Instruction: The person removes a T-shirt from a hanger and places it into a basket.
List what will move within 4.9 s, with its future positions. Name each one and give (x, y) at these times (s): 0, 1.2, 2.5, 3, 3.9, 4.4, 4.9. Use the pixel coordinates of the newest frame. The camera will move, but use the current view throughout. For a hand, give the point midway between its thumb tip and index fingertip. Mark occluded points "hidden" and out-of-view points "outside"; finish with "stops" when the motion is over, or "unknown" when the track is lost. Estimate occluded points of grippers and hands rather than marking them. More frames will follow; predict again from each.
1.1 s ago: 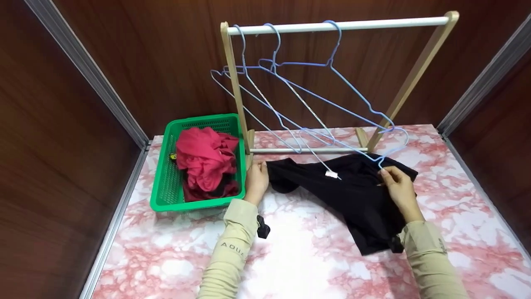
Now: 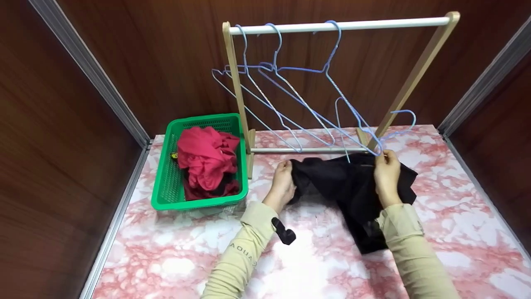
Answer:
black T-shirt: (357, 191) (365, 206) (355, 202) (351, 202) (351, 208) (357, 209) (361, 209)
blue wire hanger: (363, 143) (348, 137) (348, 124) (363, 128) (381, 121) (389, 107) (395, 86)
left hand: (296, 157) (335, 191) (326, 184) (316, 177) (312, 183) (319, 193) (332, 209)
right hand: (380, 149) (362, 146) (369, 137) (374, 141) (400, 127) (415, 111) (418, 76)

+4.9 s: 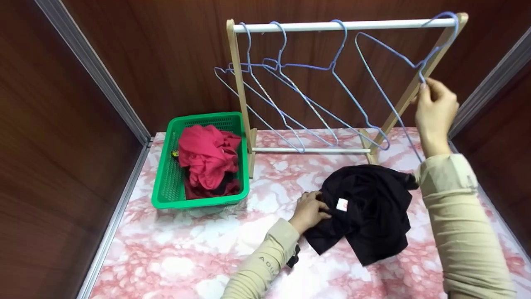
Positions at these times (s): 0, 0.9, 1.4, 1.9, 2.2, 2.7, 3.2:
black T-shirt: (363, 211) (363, 212) (365, 216) (363, 215) (363, 217) (360, 219) (328, 194)
blue wire hanger: (400, 87) (387, 90) stops
left hand: (333, 211) (343, 211) (345, 215) (337, 213) (332, 204) (330, 198) (301, 164)
right hand: (424, 78) (410, 75) (404, 78) (403, 80) (402, 81) (401, 83) (399, 86)

